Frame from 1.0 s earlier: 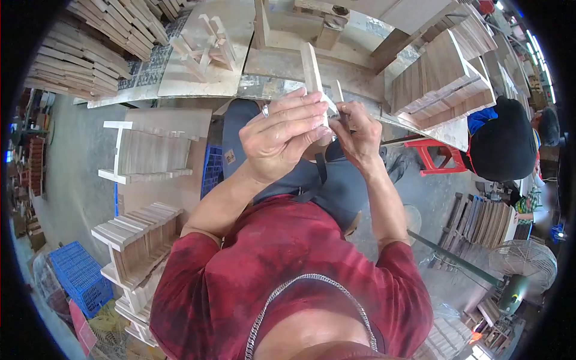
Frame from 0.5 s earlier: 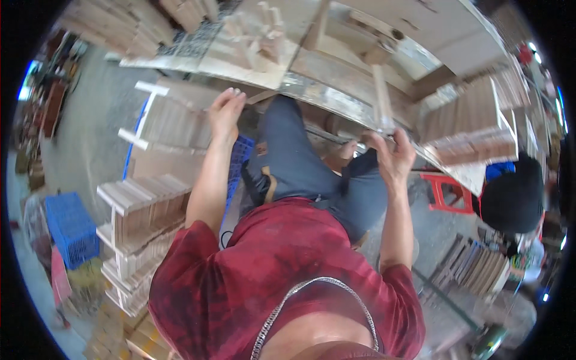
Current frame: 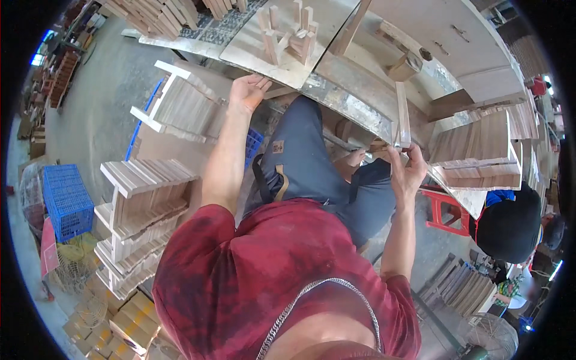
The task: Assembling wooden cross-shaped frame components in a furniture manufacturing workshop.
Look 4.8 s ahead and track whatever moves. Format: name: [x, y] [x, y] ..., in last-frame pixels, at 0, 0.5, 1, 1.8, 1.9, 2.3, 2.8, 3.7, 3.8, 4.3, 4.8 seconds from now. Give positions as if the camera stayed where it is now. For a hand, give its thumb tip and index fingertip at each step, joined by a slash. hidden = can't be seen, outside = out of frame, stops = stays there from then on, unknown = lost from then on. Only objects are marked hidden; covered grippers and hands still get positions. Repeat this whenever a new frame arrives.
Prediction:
H-shaped wooden frame piece with glued notch: [403, 121] [385, 114] [384, 127] [374, 109] [368, 107] [373, 99] [367, 113] [393, 137] [387, 134] [379, 126] [376, 125]
H-shaped pale wooden frame piece: [159, 95] [159, 95] [159, 95] [159, 95] [159, 95] [163, 95] [140, 75] [388, 135] [381, 130] [376, 124] [374, 124]
left hand: [256, 80]/[263, 71] [258, 79]/[263, 74] [372, 118]/[390, 96] [166, 95]/[160, 82] [153, 101]/[147, 89] [171, 102]/[155, 89] [152, 99]/[145, 92] [376, 142]/[378, 144] [369, 137]/[372, 140] [367, 127]/[368, 133] [370, 129]/[370, 130]
right hand: [391, 148]/[399, 143] [381, 144]/[390, 135] [390, 149]/[389, 150] [383, 135]/[384, 126] [382, 133]/[382, 125] [388, 126]/[386, 121] [376, 138]/[379, 129] [396, 167]/[407, 153] [391, 165]/[402, 150] [383, 159]/[394, 141] [380, 157]/[392, 142]

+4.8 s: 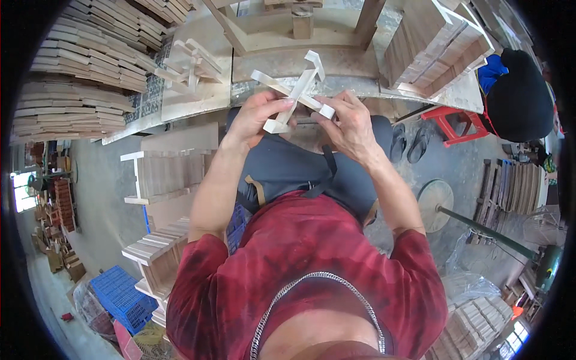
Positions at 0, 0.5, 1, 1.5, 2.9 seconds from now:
H-shaped wooden frame piece with glued notch: [292, 94] [293, 96] [301, 63] [304, 19] [300, 24]
H-shaped pale wooden frame piece: [296, 93] [298, 94] [299, 62] [299, 20] [298, 25]
left hand: [291, 101]/[297, 100] [294, 96]/[297, 95] [257, 71]/[265, 71] [290, 36]/[280, 40] [280, 42]/[269, 44]
right hand: [319, 118]/[318, 97] [317, 117]/[315, 99] [317, 83]/[321, 68] [314, 34]/[327, 35] [318, 50]/[326, 46]

